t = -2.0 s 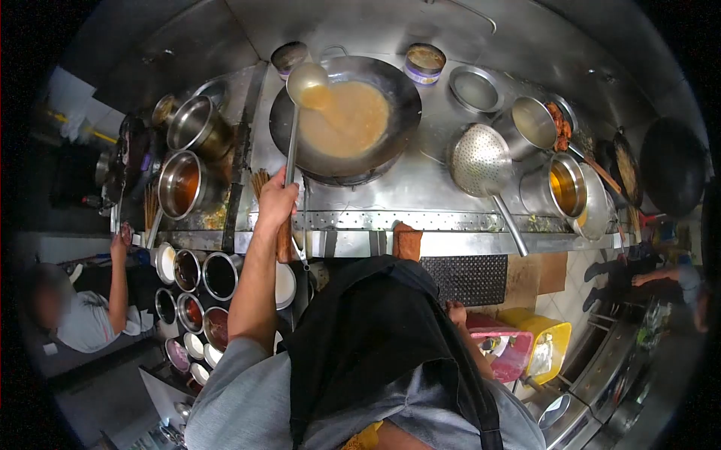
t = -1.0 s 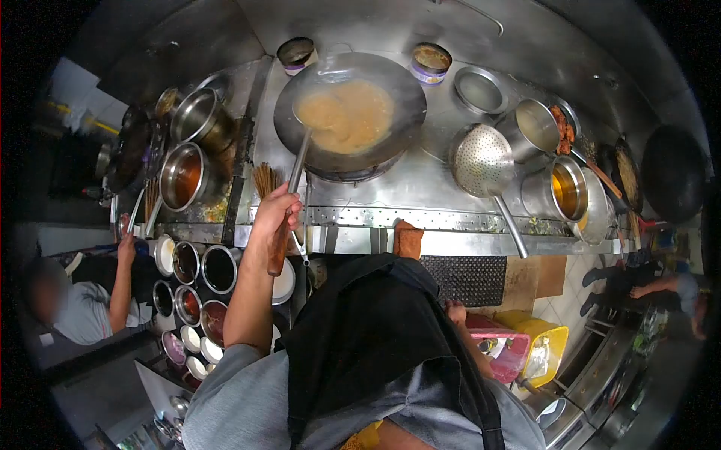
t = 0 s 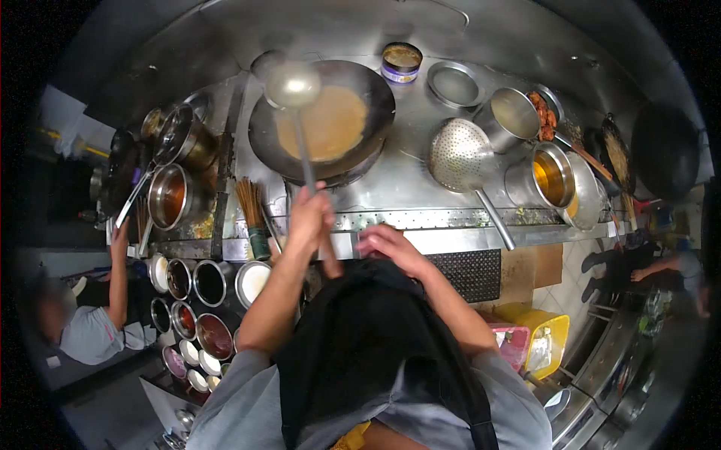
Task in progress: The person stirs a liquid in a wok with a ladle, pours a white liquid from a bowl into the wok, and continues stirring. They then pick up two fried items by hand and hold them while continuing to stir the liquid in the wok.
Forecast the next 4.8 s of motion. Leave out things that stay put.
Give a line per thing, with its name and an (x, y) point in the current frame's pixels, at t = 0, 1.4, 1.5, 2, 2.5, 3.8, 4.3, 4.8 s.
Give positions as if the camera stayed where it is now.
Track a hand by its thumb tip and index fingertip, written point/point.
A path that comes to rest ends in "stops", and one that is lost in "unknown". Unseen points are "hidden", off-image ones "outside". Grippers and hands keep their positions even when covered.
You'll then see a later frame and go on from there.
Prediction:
long steel ladle with wooden handle: (304, 152) (475, 198) (452, 218) (264, 336) (263, 344) (255, 355) (251, 349) (254, 347)
left hand: (325, 196)/(324, 187) (347, 306)/(346, 294) (364, 287)/(362, 272) (293, 377)/(279, 360) (294, 384)/(272, 372) (276, 386)/(264, 370) stops
right hand: (374, 239)/(369, 237) (470, 210)/(471, 205) (443, 237)/(443, 234) (320, 315)/(325, 319) (276, 295)/(277, 296) stops

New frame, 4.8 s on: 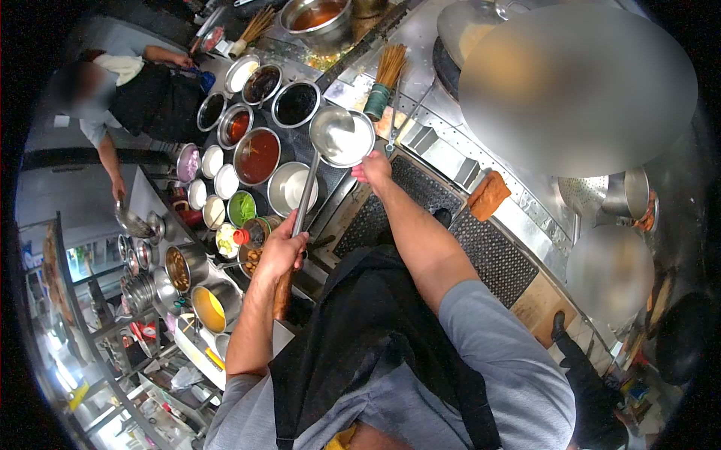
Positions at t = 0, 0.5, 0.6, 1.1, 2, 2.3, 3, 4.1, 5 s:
long steel ladle with wooden handle: (310, 183) (323, 166) (339, 138) outside (488, 25) (477, 46) (484, 56) (470, 41) (470, 45)
left hand: (307, 237)/(299, 209) (305, 228)/(302, 197) (310, 210)/(311, 173) (470, 19)/outside (468, 49)/(469, 29) (461, 65)/(459, 47) (472, 75)/(467, 63) (451, 67)/(456, 46) (453, 73)/(453, 51)
right hand: (364, 157)/(360, 159) (385, 173)/(384, 176) (418, 192)/(419, 194) (497, 210)/(503, 210) (478, 203)/(468, 197) (478, 205)/(468, 198) (477, 205)/(467, 198) (477, 207)/(467, 200) (500, 261)/(499, 259)

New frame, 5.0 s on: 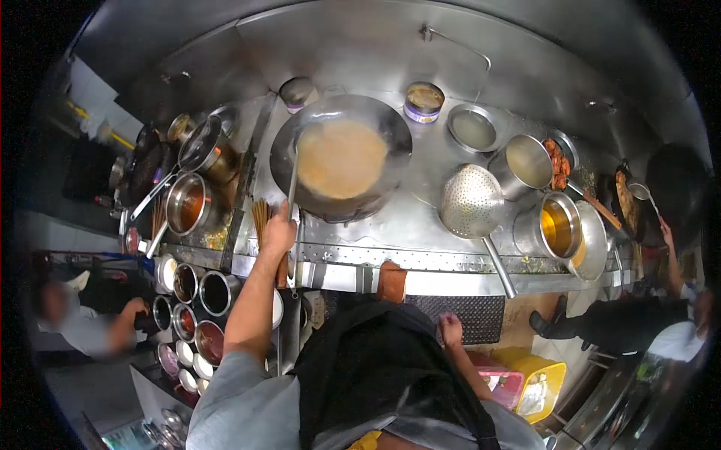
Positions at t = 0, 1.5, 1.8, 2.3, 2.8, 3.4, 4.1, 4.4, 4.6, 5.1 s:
long steel ladle with wooden handle: (293, 186) (273, 184) (291, 204) (304, 192) (287, 201) (285, 191) (283, 209) (275, 203) (274, 201) (277, 194)
folded orange-brown cloth resembling two fried pieces: (391, 281) (406, 281) (415, 284) (417, 292) stops
left hand: (292, 223)/(285, 201) (270, 227)/(264, 207) (282, 243)/(285, 227) (291, 218)/(295, 209) (279, 244)/(281, 227) (281, 229)/(279, 211) (270, 249)/(275, 242) (266, 249)/(271, 238) (267, 247)/(273, 232) (273, 245)/(274, 225)
right hand: (442, 318)/(441, 316) (430, 274)/(396, 261) (433, 283)/(408, 270) (437, 286)/(416, 275) (433, 283)/(411, 274) stops

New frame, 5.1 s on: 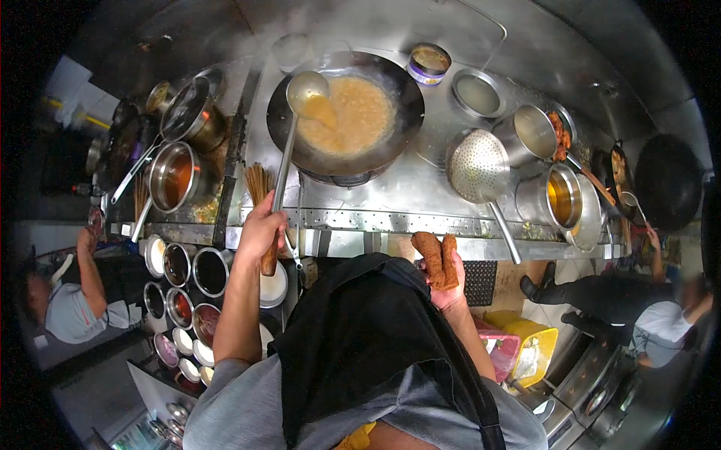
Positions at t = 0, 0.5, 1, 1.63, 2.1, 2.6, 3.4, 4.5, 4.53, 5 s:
long steel ladle with wooden handle: (286, 155) (300, 173) (311, 180) (322, 170) (293, 150) (297, 174) (306, 167) (311, 178) (312, 178) (296, 170)
folded orange-brown cloth resembling two fried pieces: (437, 259) (438, 260) (441, 264) (439, 265) (435, 261) (433, 260) (433, 258) (421, 241) stops
left hand: (285, 214)/(283, 192) (293, 223)/(288, 200) (306, 223)/(304, 202) (306, 204)/(310, 197) (295, 198)/(289, 175) (297, 220)/(290, 201) (307, 220)/(304, 199) (296, 219)/(297, 209) (296, 219)/(297, 210) (297, 227)/(294, 201)
right hand: (456, 249)/(433, 245) (457, 250)/(434, 245) (458, 254)/(436, 249) (456, 255)/(435, 249) (453, 251)/(432, 244) (451, 250)/(431, 244) (450, 246)/(429, 240) (438, 230)/(414, 227) stops

